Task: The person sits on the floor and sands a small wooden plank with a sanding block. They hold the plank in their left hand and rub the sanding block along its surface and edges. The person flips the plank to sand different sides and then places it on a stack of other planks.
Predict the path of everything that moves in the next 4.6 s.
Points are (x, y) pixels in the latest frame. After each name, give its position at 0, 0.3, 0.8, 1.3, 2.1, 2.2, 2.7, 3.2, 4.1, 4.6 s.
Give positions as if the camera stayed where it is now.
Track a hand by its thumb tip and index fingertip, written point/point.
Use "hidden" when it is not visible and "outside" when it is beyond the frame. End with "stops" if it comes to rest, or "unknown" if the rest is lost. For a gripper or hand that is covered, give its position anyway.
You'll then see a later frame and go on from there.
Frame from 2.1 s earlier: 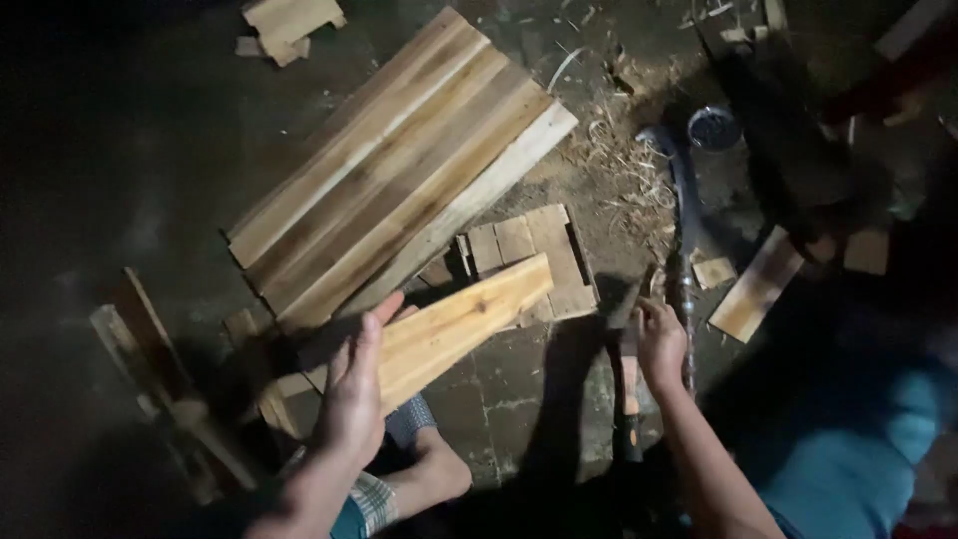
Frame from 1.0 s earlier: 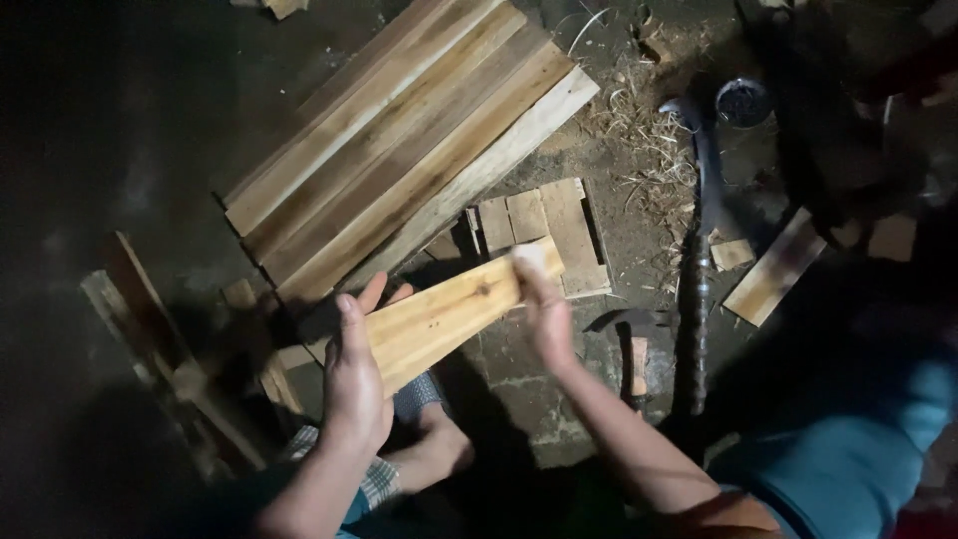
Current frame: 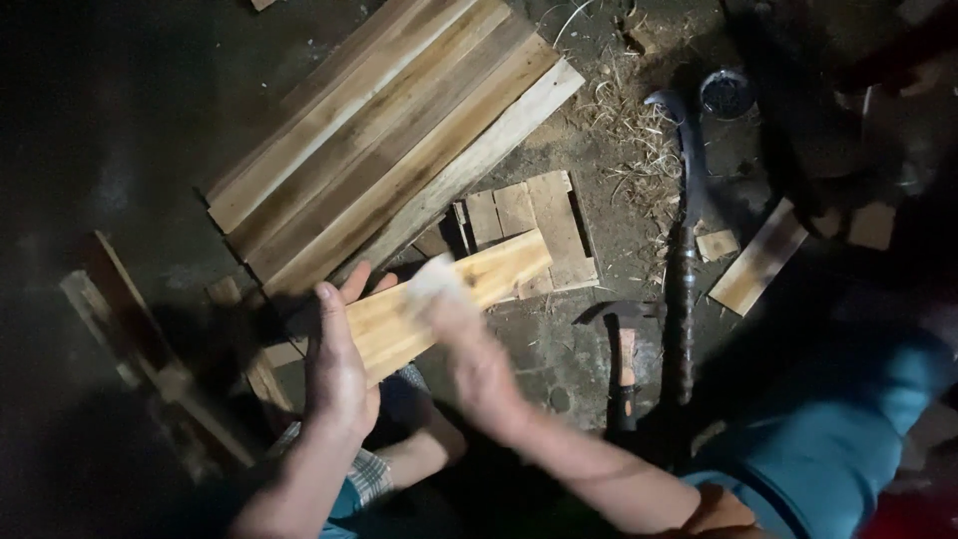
small yellowish wooden plank: (442, 302) (438, 310) (437, 307) (452, 305) (448, 301) (450, 298) (454, 299) (466, 296) (459, 307) (448, 304)
small white sanding block: (433, 281) (521, 251) (438, 266) (420, 260) (462, 300) (429, 325) (442, 308) (443, 290) (501, 251) (495, 278)
left hand: (311, 281)/(361, 265) (315, 287)/(363, 268) (303, 289)/(369, 259) (350, 294)/(408, 262) (326, 270)/(357, 238) (330, 270)/(361, 235) (329, 270)/(372, 238) (364, 271)/(403, 233) (389, 287)/(405, 238) (365, 275)/(387, 236)
right hand: (458, 341)/(424, 318) (518, 276)/(503, 252) (461, 315)/(424, 287) (426, 315)/(404, 295) (466, 351)/(440, 326) (436, 389)/(404, 365) (429, 374)/(420, 336) (447, 344)/(429, 320) (504, 281)/(491, 245) (486, 278)/(484, 247)

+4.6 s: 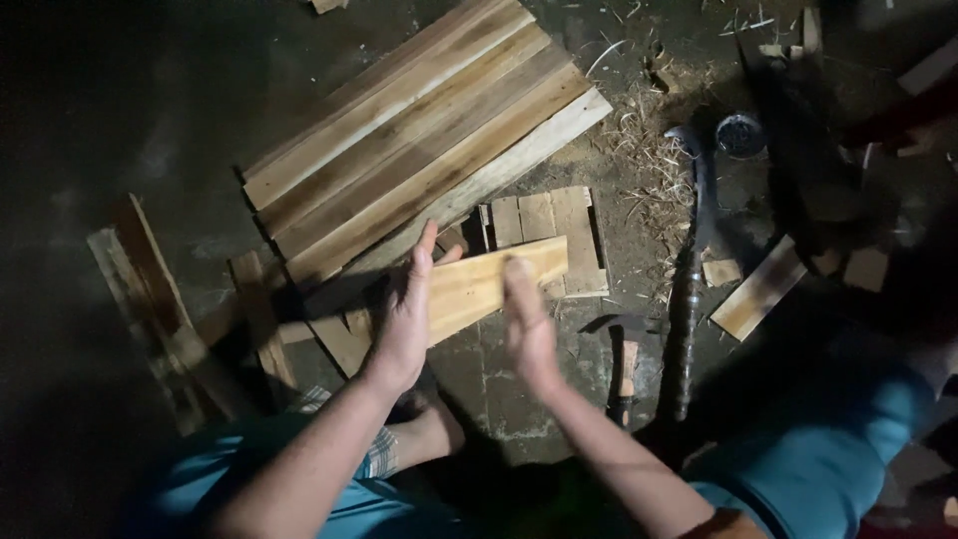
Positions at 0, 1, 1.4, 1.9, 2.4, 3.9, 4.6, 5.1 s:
small yellowish wooden plank: (484, 286) (488, 277) (483, 286) (508, 279) (496, 294) (492, 296) (514, 282) (525, 288)
small white sanding block: (519, 273) (461, 286) (488, 266) (480, 274) (525, 259) (559, 264) (528, 262) (534, 270)
left hand: (417, 247)/(432, 218) (388, 243)/(418, 219) (403, 250)/(422, 220) (434, 253)/(448, 222) (470, 306)/(460, 246) (420, 284)/(435, 250) (473, 250)/(449, 221) (509, 281)/(523, 236)
right hand: (513, 271)/(512, 244) (461, 346)/(437, 296) (480, 299)/(467, 254) (477, 331)/(458, 291) (521, 293)/(518, 259) (550, 296)/(551, 257) (546, 284)/(520, 265) (544, 289)/(516, 285)

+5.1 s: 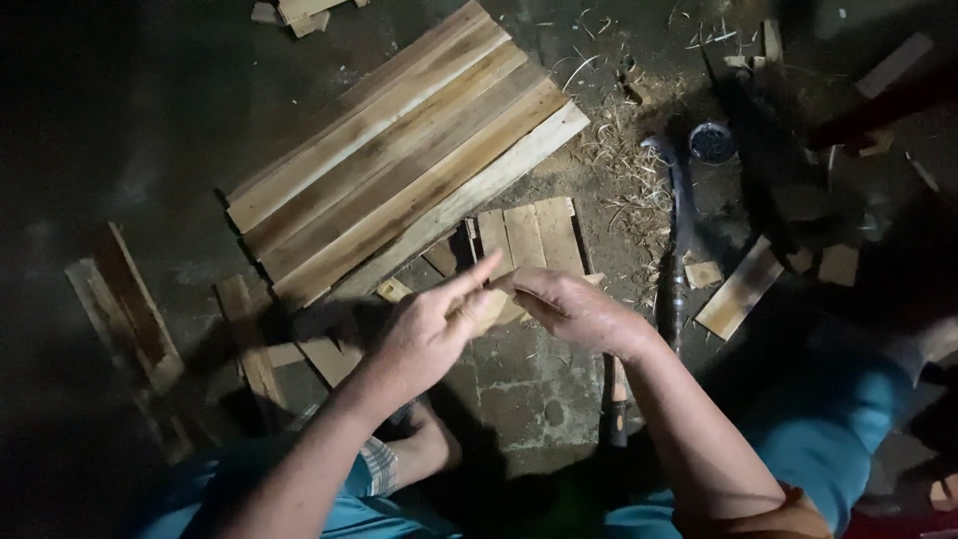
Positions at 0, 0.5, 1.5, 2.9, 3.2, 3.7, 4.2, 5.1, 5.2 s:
small yellowish wooden plank: (504, 299) (482, 292) (469, 300) (469, 313) (465, 312) (461, 310) (459, 307) (457, 294) (457, 298)
small white sanding block: (512, 281) (515, 275) (502, 277) (537, 258) (516, 255) (551, 256) (538, 259) (508, 292) (534, 284)
left hand: (487, 293)/(499, 249) (416, 240)/(451, 229) (372, 260)/(433, 226) (422, 325)/(428, 280) (411, 321)/(417, 277) (403, 316)/(412, 276) (406, 304)/(414, 268) (385, 273)/(375, 246) (382, 273)/(373, 248)
right hand: (523, 299)/(496, 297) (516, 305)/(509, 285) (501, 313)/(498, 274) (529, 284)/(531, 255) (512, 289)/(511, 257) (549, 255)/(536, 246) (531, 271)/(524, 248) (500, 327)/(488, 293) (533, 296)/(521, 267)

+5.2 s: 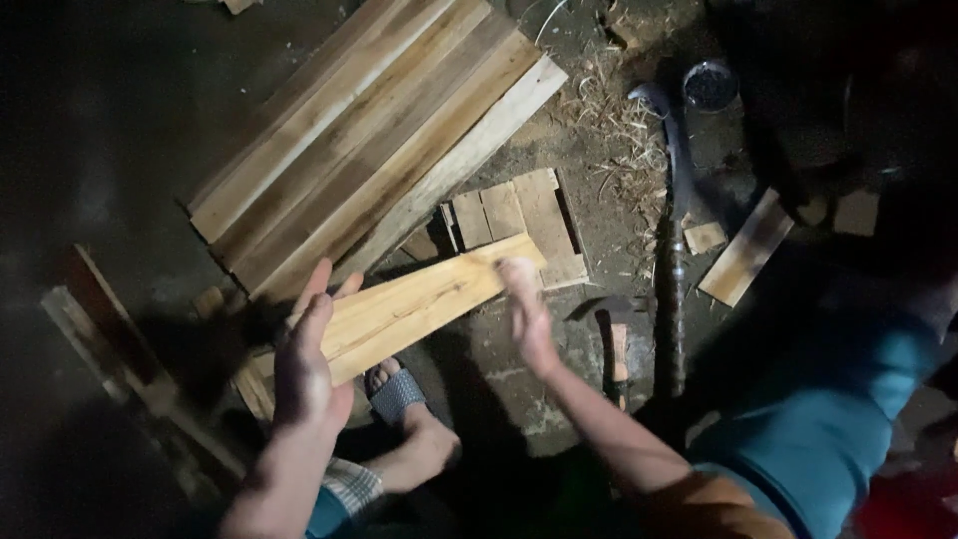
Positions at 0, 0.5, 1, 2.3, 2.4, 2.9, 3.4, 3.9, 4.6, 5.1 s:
small yellowish wooden plank: (419, 305) (419, 300) (416, 303) (431, 295) (432, 300) (455, 324) (461, 321) (445, 317) (451, 318) (448, 309)
small white sanding block: (515, 271) (463, 293) (499, 267) (389, 322) (393, 332) (442, 298) (517, 241) (536, 236) (560, 226) (499, 237)
left hand: (325, 294)/(321, 262) (294, 288)/(325, 259) (289, 291)/(321, 260) (284, 282)/(345, 238) (303, 295)/(364, 241) (374, 310)/(395, 256) (393, 326)/(420, 299) (371, 322)/(400, 305) (399, 340)/(413, 311) (382, 320)/(413, 298)
right hand: (515, 284)/(498, 254) (473, 314)/(463, 277) (500, 292)/(484, 259) (424, 388)/(374, 346) (412, 400)/(385, 371) (451, 366)/(424, 332) (520, 249)/(504, 229) (524, 259)/(525, 231) (550, 238)/(544, 221) (500, 257)/(473, 233)

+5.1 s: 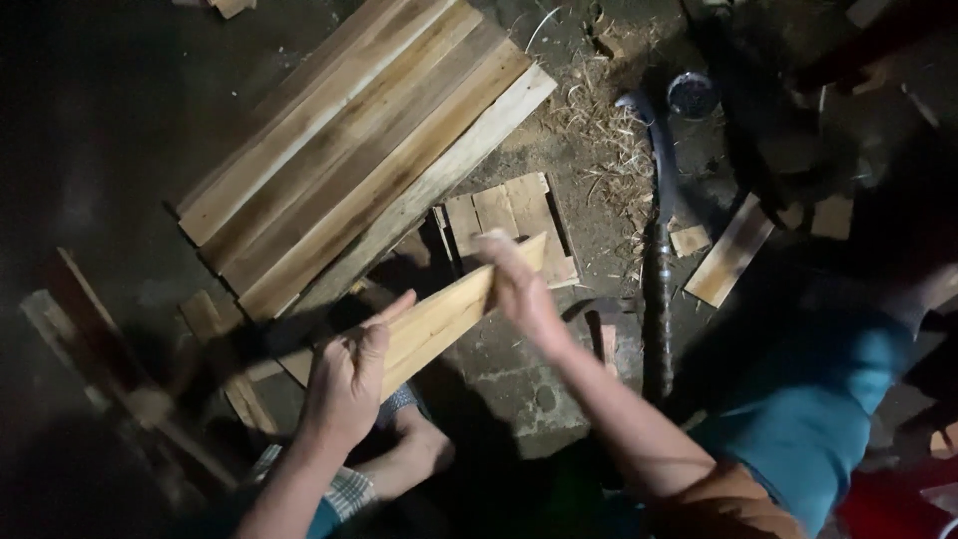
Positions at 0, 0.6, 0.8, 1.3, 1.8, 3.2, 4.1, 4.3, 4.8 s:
small yellowish wooden plank: (446, 314) (462, 306) (454, 312) (460, 316) (458, 326) (425, 302) (454, 331) (451, 322) (463, 331)
small white sanding block: (493, 244) (417, 301) (439, 277) (465, 288) (551, 247) (396, 335) (478, 327) (475, 318) (510, 283)
left hand: (381, 325)/(411, 304) (381, 361)/(372, 271) (386, 370)/(361, 267) (424, 358)/(388, 277) (409, 360)/(418, 314) (279, 308)/(317, 267) (329, 288)/(398, 260) (330, 271)/(403, 242) (363, 288)/(413, 242)
right hand: (494, 264)/(467, 240) (425, 366)/(395, 336) (460, 330)/(424, 294) (473, 326)/(446, 304) (541, 257)/(535, 235) (405, 403)/(372, 373) (478, 373)/(465, 337) (475, 359)/(464, 316) (508, 315)/(507, 274)

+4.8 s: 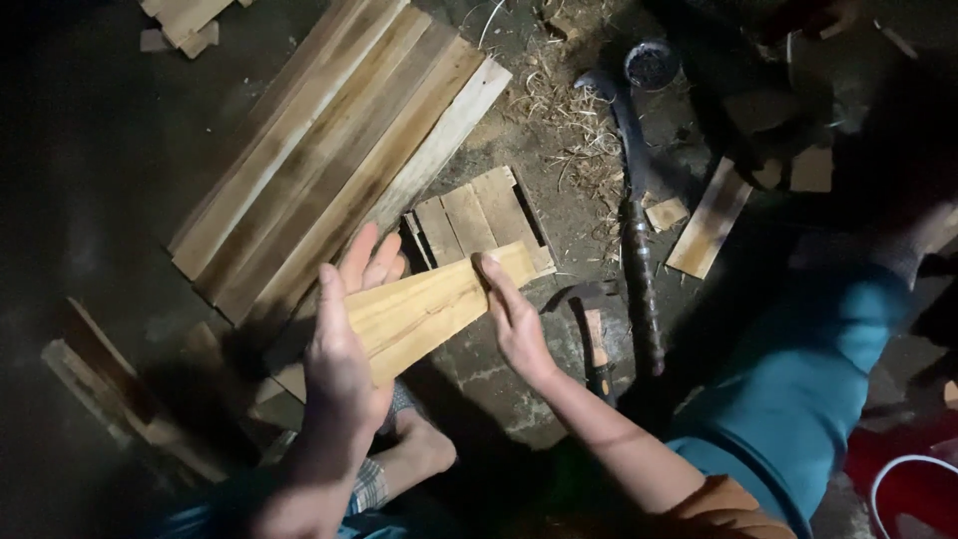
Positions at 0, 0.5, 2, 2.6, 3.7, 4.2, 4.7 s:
small white sanding block: (488, 265) (518, 248) (436, 303) (387, 303) (496, 256) (525, 256) (474, 266)
left hand: (323, 274)/(376, 229) (364, 291)/(367, 237) (313, 275)/(326, 238) (259, 274)/(320, 234) (323, 276)/(334, 234) (317, 269)/(324, 235) (340, 262)/(340, 228)
right hand: (489, 297)/(484, 257) (521, 271)/(512, 250) (450, 358)/(420, 325) (408, 326)/(378, 301) (496, 282)/(490, 248) (524, 274)/(520, 254) (450, 325)/(445, 269)

